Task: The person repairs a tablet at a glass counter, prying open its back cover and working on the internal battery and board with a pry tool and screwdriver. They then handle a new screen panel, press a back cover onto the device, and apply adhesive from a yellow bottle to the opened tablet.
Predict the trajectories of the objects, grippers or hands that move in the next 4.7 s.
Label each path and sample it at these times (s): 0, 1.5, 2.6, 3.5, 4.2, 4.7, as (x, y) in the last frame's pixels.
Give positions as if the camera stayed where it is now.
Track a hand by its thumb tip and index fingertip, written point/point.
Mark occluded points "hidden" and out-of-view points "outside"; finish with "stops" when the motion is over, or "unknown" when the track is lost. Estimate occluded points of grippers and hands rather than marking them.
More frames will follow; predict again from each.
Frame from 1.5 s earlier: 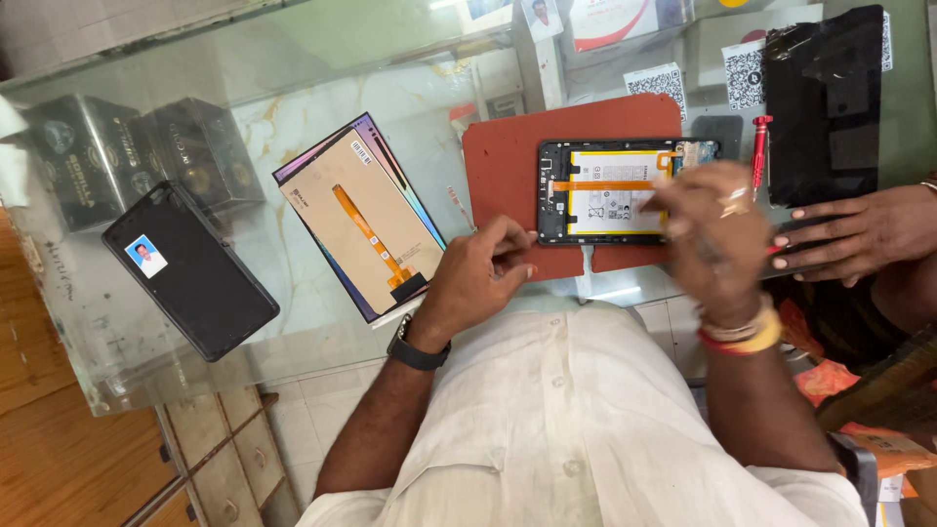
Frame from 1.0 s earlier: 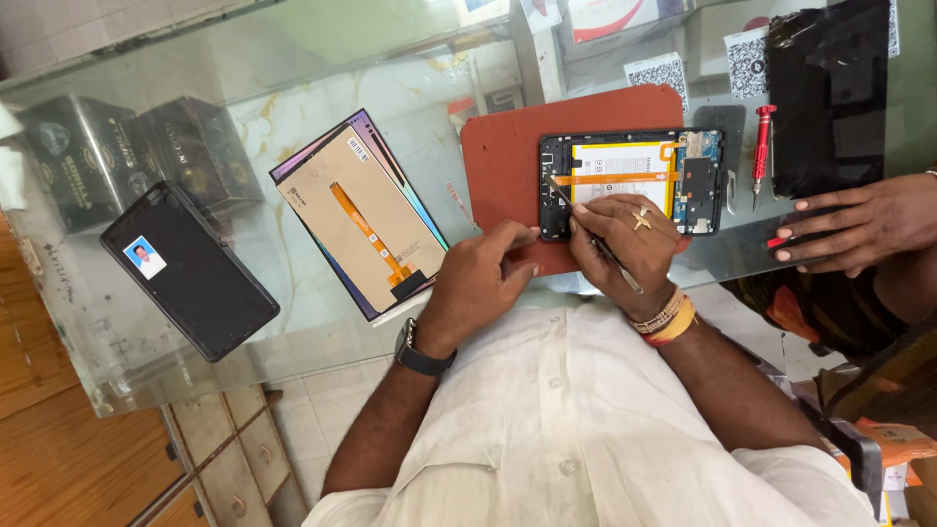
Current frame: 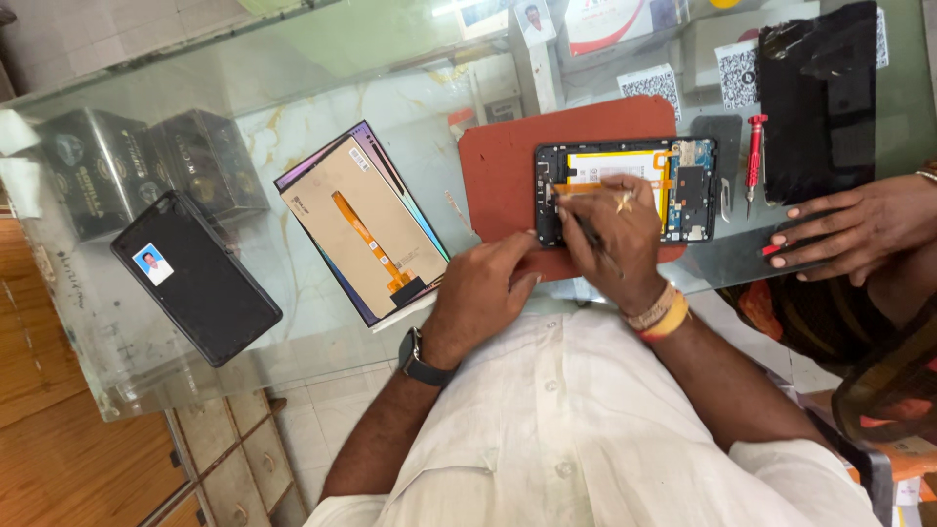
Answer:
opened tablet with exposed battery: (625, 192) (625, 192) (622, 196) (572, 193) (566, 206) (568, 204)
thin metal pry tool: (587, 231) (617, 197) hidden (713, 158) stops
red precision screwdriver: (754, 157) (754, 157) (754, 157) (754, 157) (770, 143) (685, 280)
left hand: (537, 279)/(535, 244) (542, 278)/(540, 241) (566, 220)/(562, 175) (545, 161)/(507, 108) (536, 175)/(506, 128) (538, 173)/(509, 125)
right hand: (563, 210)/(564, 205) (600, 177)/(604, 177) (734, 169)/(738, 142) (679, 206)/(720, 158) (758, 171)/(771, 177) (664, 262)/(667, 247)

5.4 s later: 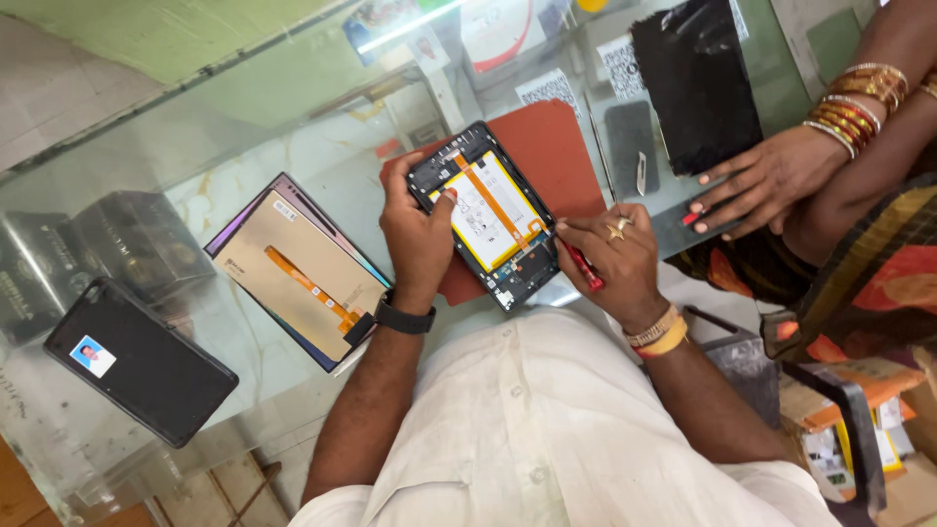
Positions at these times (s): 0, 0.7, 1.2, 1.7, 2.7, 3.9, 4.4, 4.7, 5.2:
red precision screwdriver: (581, 263) (517, 206) (510, 183) (503, 178) (504, 182) (496, 176) (515, 159) stops
right hand: (560, 240)/(562, 229) (498, 185)/(496, 167) (490, 167)/(487, 149) (483, 162)/(480, 143) (485, 166)/(480, 146) (473, 160)/(468, 144) (488, 145)/(486, 133) (488, 141)/(484, 127) (492, 145)/(493, 139)

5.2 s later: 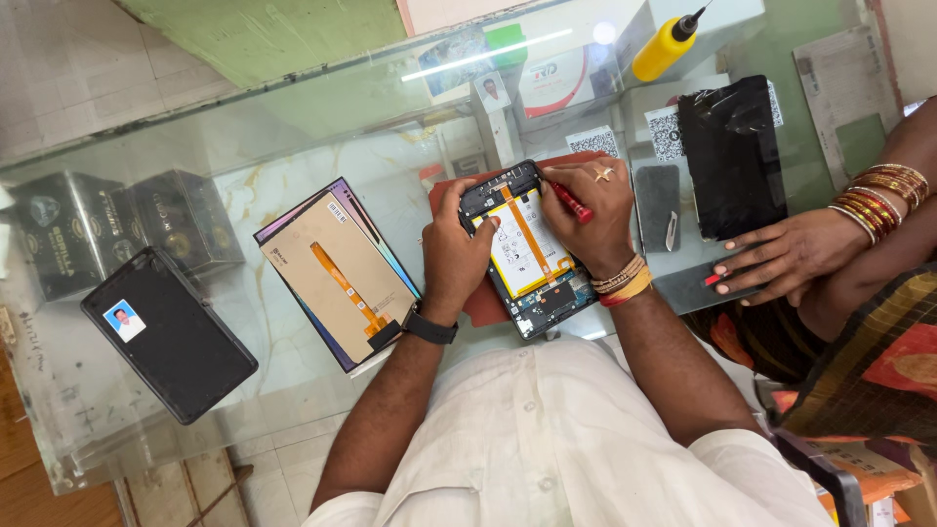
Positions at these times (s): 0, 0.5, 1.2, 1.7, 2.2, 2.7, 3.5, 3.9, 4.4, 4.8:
opened tablet with exposed battery: (527, 249) (503, 331) (553, 298) (489, 264) (548, 248) (547, 226) (533, 233) stops
red precision screwdriver: (568, 199) (658, 191) (678, 238) (644, 311) (678, 220) (608, 136) (630, 221) (631, 201) (665, 190) (651, 193)
left hand: (493, 220)/(471, 181) (538, 208)/(540, 173) (513, 325)/(547, 290) (435, 309)/(377, 279) (410, 326)/(406, 329) (289, 411)/(289, 409) (265, 390)/(266, 383) (273, 376)/(271, 377) (272, 379)/(268, 378) (276, 364)/(277, 361)
right hand: (545, 183)/(548, 178) (634, 169)/(642, 161) (657, 239)/(640, 240) (605, 313)/(596, 303) (635, 229)/(626, 226) (567, 172)/(577, 164) (619, 257)/(623, 247) (620, 240)/(618, 236) (655, 234)/(654, 221) (633, 229)/(636, 213)

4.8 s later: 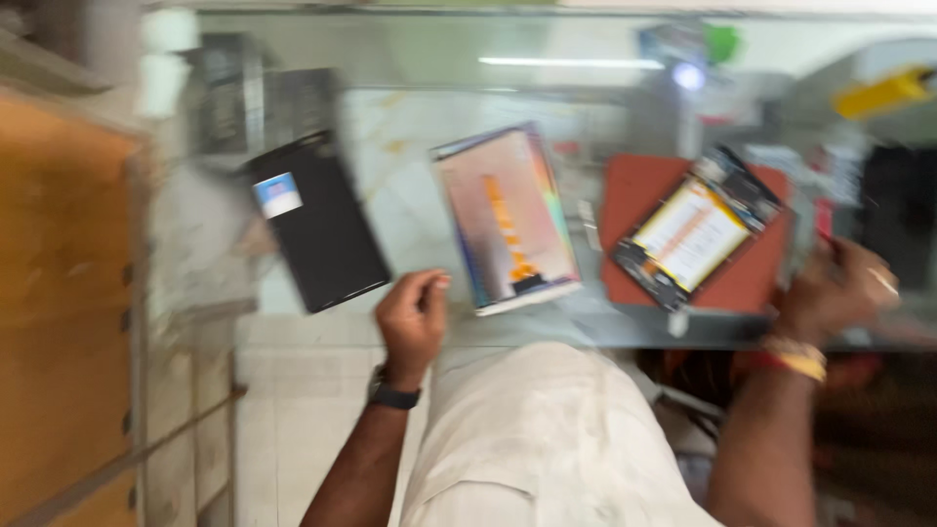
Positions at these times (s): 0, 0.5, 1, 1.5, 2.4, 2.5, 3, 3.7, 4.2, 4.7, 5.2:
screen panel with orange flex cable: (505, 220) (505, 220) (505, 220) (505, 220) (505, 220) (505, 220) (504, 213) (537, 219) (646, 212) (696, 219) (715, 243)
left hand: (439, 278)/(439, 275) (457, 259)/(455, 256) (523, 262)/(520, 255) (703, 264)/(689, 216) (486, 267)/(476, 254) (477, 268)/(466, 247) (498, 288)/(480, 248) (519, 277)/(501, 235) (641, 229)/(629, 192) (674, 199)/(762, 216) (713, 146)/(746, 162)
right hand: (816, 250)/(827, 235) (844, 235)/(854, 238) (827, 248)/(846, 247) (771, 282)/(781, 252) (675, 266)/(678, 261) (610, 269)/(614, 255) (558, 259)/(581, 238) (594, 255)/(604, 243) (682, 282)/(701, 274) (671, 306)/(742, 265) (680, 295)/(780, 272)

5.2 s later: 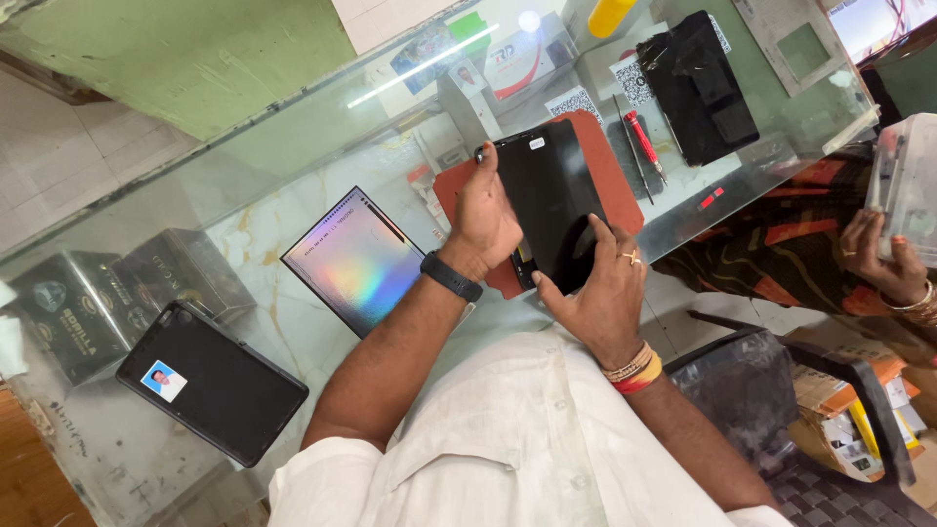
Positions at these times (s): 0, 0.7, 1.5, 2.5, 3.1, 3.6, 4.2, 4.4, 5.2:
opened tablet with exposed battery: (524, 259) (524, 259) hidden hidden hidden hidden (549, 226) stops
left hand: (483, 143)/(527, 134) (470, 119)/(493, 117) (463, 131)/(470, 123) (460, 130)/(470, 126) (512, 172)/(492, 149) (525, 165)/(504, 139) (548, 182)/(541, 167) (542, 187)/(536, 173) (515, 197)/(531, 192)
right hand: (537, 275)/(598, 214) (521, 268)/(585, 213) (509, 264)/(574, 215) (507, 262)/(564, 216) (535, 263)/(569, 221) (574, 279)/(578, 254) (581, 256)/(586, 243) (582, 255)/(579, 250) (587, 258)/(592, 263)

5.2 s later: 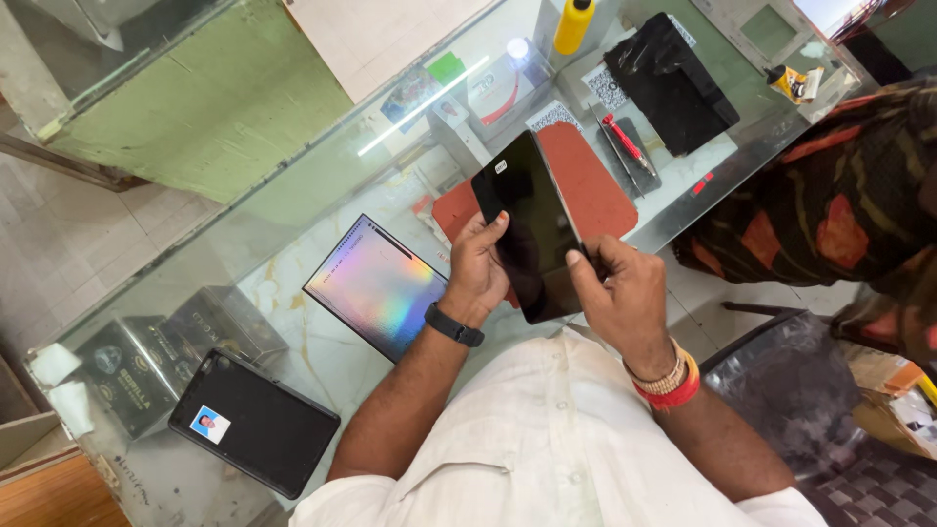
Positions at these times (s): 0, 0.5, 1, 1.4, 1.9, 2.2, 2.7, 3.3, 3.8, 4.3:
opened tablet with exposed battery: (533, 228) (546, 266) (547, 265) (551, 265) (561, 257) (579, 217) (572, 217) (549, 259) (544, 275) (511, 229)
screen panel with orange flex cable: (530, 227) (544, 266) (547, 265) (551, 265) (565, 257) (591, 218) (585, 218) (549, 259) (542, 275) (508, 229)
left hand: (504, 210)/(518, 203) (520, 233)/(533, 211) (527, 243)/(531, 218) (540, 252)/(534, 240) (555, 231)/(547, 239) (567, 273)/(563, 256) (572, 273)/(568, 255) (530, 215)/(524, 208) (501, 199)/(512, 189) (452, 181)/(462, 171)
right hand: (574, 254)/(580, 258) (565, 210)/(569, 201) (583, 208)/(578, 212) (602, 211)/(591, 214) (609, 184)/(584, 183) (632, 157)/(612, 151) (617, 149)/(606, 150) (596, 182)/(582, 181) (554, 209)/(559, 217) (542, 274)/(554, 256)

